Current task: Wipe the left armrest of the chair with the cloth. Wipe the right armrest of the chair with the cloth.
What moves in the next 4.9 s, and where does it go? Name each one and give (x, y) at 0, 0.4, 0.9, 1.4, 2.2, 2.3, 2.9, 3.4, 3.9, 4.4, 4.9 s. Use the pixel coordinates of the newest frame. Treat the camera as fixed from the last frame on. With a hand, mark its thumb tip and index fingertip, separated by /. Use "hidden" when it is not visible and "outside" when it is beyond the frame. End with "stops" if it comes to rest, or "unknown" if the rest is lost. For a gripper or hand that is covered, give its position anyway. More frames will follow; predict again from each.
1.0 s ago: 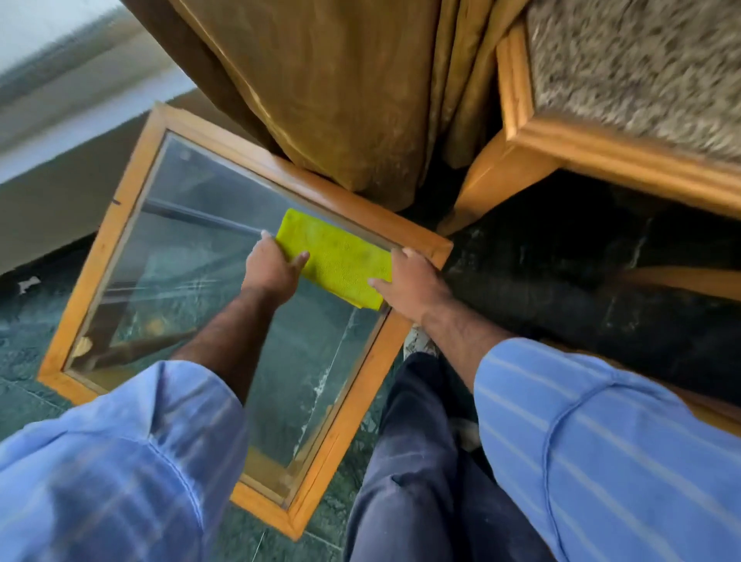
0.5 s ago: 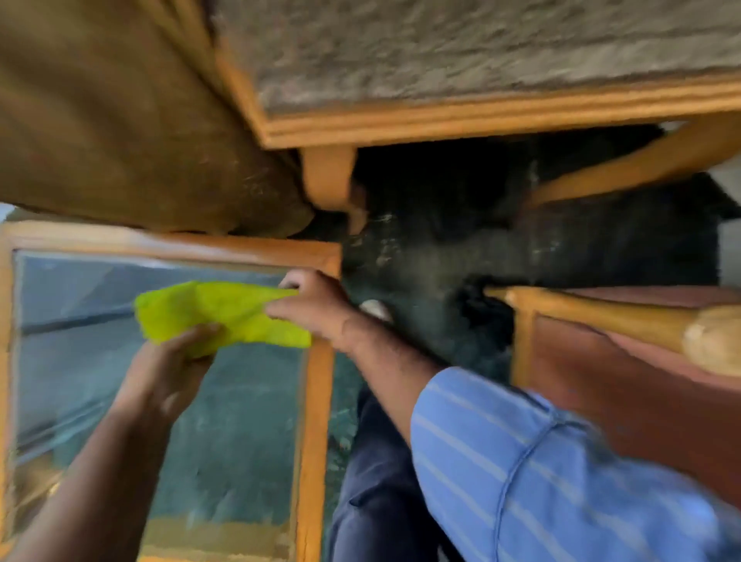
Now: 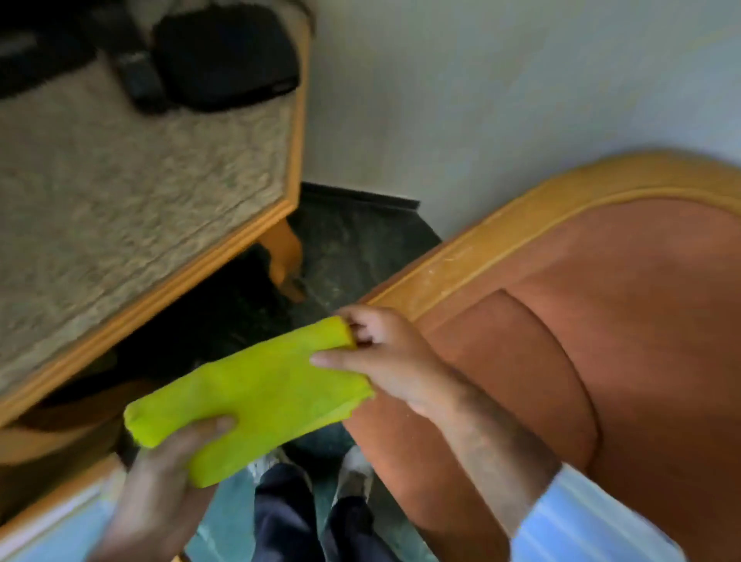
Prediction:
folded yellow cloth: (255, 396) (451, 250) (455, 270) (454, 263) (468, 244) (459, 257) (396, 326) (488, 330) outside outside outside
left hand: (237, 405)/(240, 361) (398, 275)/(406, 261) (423, 302)/(390, 301) (479, 294)/(484, 242) (503, 258)/(498, 208) (474, 286)/(477, 236) (425, 278)/(411, 245) (524, 281)/(520, 273) outside outside outside
right hand: (316, 364)/(318, 339) (501, 226)/(509, 212) (490, 234)/(492, 216) (516, 205)/(520, 176) (530, 193)/(525, 174) (527, 195)/(524, 174) (449, 286)/(488, 286) (462, 350)/(451, 356) outside outside outside

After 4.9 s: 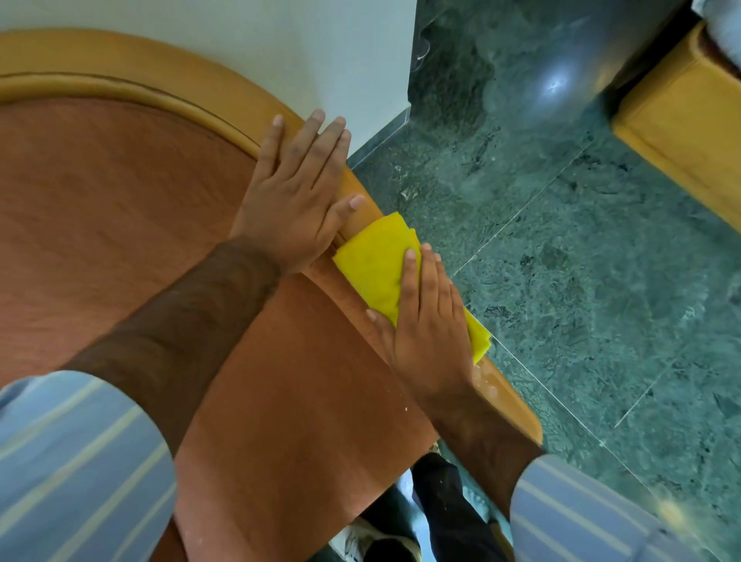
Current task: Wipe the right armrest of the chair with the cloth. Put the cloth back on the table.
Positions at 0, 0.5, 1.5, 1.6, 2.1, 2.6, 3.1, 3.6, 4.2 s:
folded yellow cloth: (405, 287) (453, 342) (445, 329) (444, 331) (457, 342) (272, 331) outside outside outside
left hand: (360, 193)/(339, 134) (365, 199)/(338, 130) (377, 226)/(336, 136) (378, 227)/(334, 136) (415, 297)/(377, 296) (180, 345)/(161, 343) outside outside outside
right hand: (369, 301)/(414, 251) (426, 370)/(460, 310) (418, 346)/(452, 296) (413, 347)/(447, 292) (472, 364)/(480, 346) (344, 347)/(339, 316) outside outside outside

